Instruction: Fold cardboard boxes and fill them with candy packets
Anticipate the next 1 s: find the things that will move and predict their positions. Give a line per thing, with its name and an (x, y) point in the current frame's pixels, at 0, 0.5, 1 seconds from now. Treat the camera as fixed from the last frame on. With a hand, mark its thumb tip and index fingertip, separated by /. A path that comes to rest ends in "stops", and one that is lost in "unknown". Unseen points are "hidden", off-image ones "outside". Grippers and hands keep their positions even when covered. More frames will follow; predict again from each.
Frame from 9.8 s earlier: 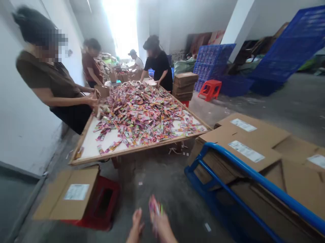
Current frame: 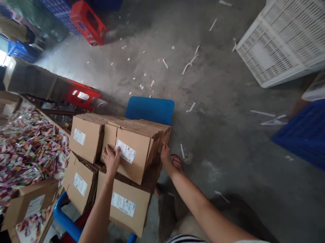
left hand: (118, 147)/(108, 145) (122, 146)/(113, 139) (137, 141)/(124, 134)

